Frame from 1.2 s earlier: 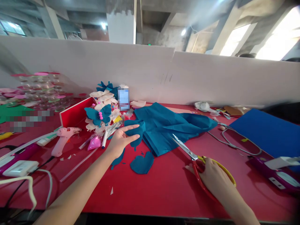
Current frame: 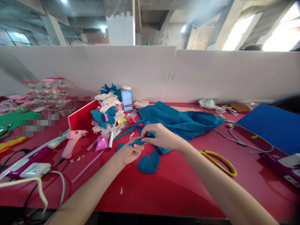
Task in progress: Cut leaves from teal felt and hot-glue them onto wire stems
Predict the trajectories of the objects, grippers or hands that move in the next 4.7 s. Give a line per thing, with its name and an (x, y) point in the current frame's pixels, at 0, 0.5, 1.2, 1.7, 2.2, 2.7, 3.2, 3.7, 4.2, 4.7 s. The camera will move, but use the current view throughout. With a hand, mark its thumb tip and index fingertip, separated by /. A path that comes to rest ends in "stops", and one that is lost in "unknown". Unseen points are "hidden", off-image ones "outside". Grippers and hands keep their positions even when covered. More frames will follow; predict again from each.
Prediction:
teal felt leaf cutout: (139, 140) (148, 137) (140, 131) (123, 150) (123, 153) stops
left hand: (140, 142)/(140, 135) (142, 136)/(151, 140) (140, 131)/(140, 123) (127, 157)/(129, 143) (127, 158)/(128, 144) (121, 156)/(121, 143) (129, 170)/(130, 148) (129, 177)/(133, 153) (130, 176)/(134, 152) (149, 181)/(151, 169)
right hand: (141, 140)/(141, 140) (147, 131)/(149, 135) (148, 136)/(145, 137) (149, 136)/(145, 136) (137, 160)/(126, 152) (136, 163)/(126, 154) (138, 163)/(127, 160) (158, 165)/(148, 162) (155, 176)/(149, 166) (157, 166)/(150, 169)

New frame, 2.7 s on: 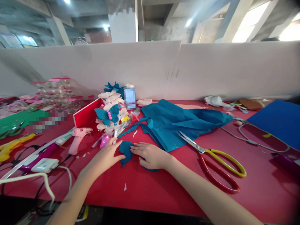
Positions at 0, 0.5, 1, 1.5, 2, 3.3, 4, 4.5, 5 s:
teal felt leaf cutout: (151, 169) (151, 169) (151, 169) (151, 169) (149, 164) (151, 145) (127, 142) (127, 150) (127, 149)
left hand: (125, 153)/(125, 141) (133, 168)/(133, 146) (133, 174)/(137, 150) (134, 174)/(137, 149) (153, 179)/(154, 167) (146, 142)/(143, 137) (129, 138)/(129, 136) (130, 147)/(130, 146) (129, 149)/(130, 146)
right hand: (139, 160)/(130, 152) (142, 160)/(130, 157) (162, 163)/(152, 160) (159, 174)/(153, 164) (161, 164)/(154, 166) (159, 143)/(158, 147) (160, 172)/(147, 171) (163, 169)/(150, 170) (163, 169)/(150, 170)

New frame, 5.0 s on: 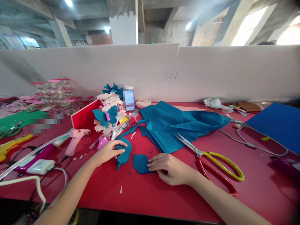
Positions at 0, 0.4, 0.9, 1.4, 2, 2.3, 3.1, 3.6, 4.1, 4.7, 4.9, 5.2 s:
layered teal felt piece: (141, 164) (141, 164) (141, 164) (141, 164) (147, 163) (148, 162) (148, 148) (149, 148) (149, 151) (152, 151) (153, 148) (153, 146)
teal felt leaf cutout: hidden hidden hidden hidden hidden hidden (143, 163) (144, 162) (145, 168) (151, 167) (146, 167) (139, 198)
left hand: (126, 150)/(127, 147) (125, 152)/(127, 148) (124, 153)/(127, 149) (124, 151)/(127, 149) (145, 167)/(147, 168) (145, 160)/(148, 162) (142, 144)/(143, 143) (143, 144)/(145, 144) (146, 150)/(146, 151) (148, 155)/(149, 154) (147, 150)/(149, 150) (148, 155)/(149, 150)
right hand: (159, 172)/(147, 173) (159, 172)/(147, 172) (160, 172)/(148, 173) (153, 176)/(150, 172) (152, 167)/(150, 168) (152, 163)/(150, 164) (156, 153)/(153, 146) (156, 152)/(155, 142) (157, 149)/(154, 145) (161, 146)/(156, 144) (161, 144)/(159, 142) (166, 139)/(163, 140)

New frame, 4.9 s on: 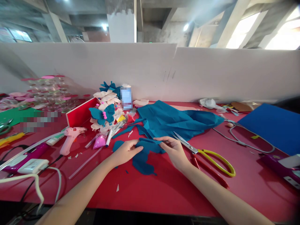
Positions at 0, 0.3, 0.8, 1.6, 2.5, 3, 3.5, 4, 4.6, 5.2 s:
layered teal felt piece: (150, 146) (151, 143) (150, 143) (149, 149) (148, 152) (149, 149) (148, 142) (149, 146) (147, 149) (147, 148)
teal felt leaf cutout: (143, 165) (135, 196) stops
left hand: (144, 148)/(146, 149) (145, 153)/(146, 149) (153, 153)/(152, 144) (155, 152)/(159, 148) (155, 157)/(155, 159) (150, 151)/(149, 150) (148, 144)/(149, 145) (149, 144)/(147, 145) stops
right hand: (158, 142)/(156, 140) (163, 137)/(160, 138) (156, 142)/(155, 137) (155, 146)/(156, 150) (155, 146)/(154, 151) (159, 142)/(156, 133) (158, 144)/(155, 142) (154, 146)/(154, 147) (155, 143)/(151, 144) (153, 148)/(152, 145)

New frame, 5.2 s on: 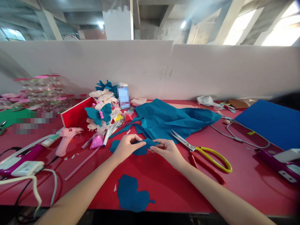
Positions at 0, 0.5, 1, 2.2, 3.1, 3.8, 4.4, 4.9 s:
layered teal felt piece: (144, 147) (143, 147) (144, 147) (144, 148) (142, 150) (143, 151) (142, 150) (139, 152)
left hand: (146, 142)/(142, 144) (145, 141)/(141, 143) (145, 141)/(141, 143) (145, 143)/(141, 144) (145, 146)/(141, 145) (144, 147)/(141, 138) (140, 146)/(140, 141) (139, 145)/(141, 144)

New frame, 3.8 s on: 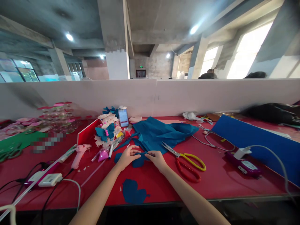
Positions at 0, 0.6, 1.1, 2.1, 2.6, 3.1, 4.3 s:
layered teal felt piece: (141, 159) (140, 158) (138, 160) (138, 148) (133, 145) (131, 149) (128, 148)
left hand: (141, 155)/(139, 149) (138, 155)/(138, 151) (137, 153)/(139, 154) (137, 153)/(128, 140) (134, 152)/(134, 145) (135, 153)/(136, 149) (136, 154)/(137, 149)
right hand: (144, 154)/(143, 156) (145, 155)/(144, 156) (143, 156)/(142, 157) (144, 152)/(146, 151) (139, 150)/(140, 151) (138, 152)/(139, 153) (191, 168)/(188, 158)

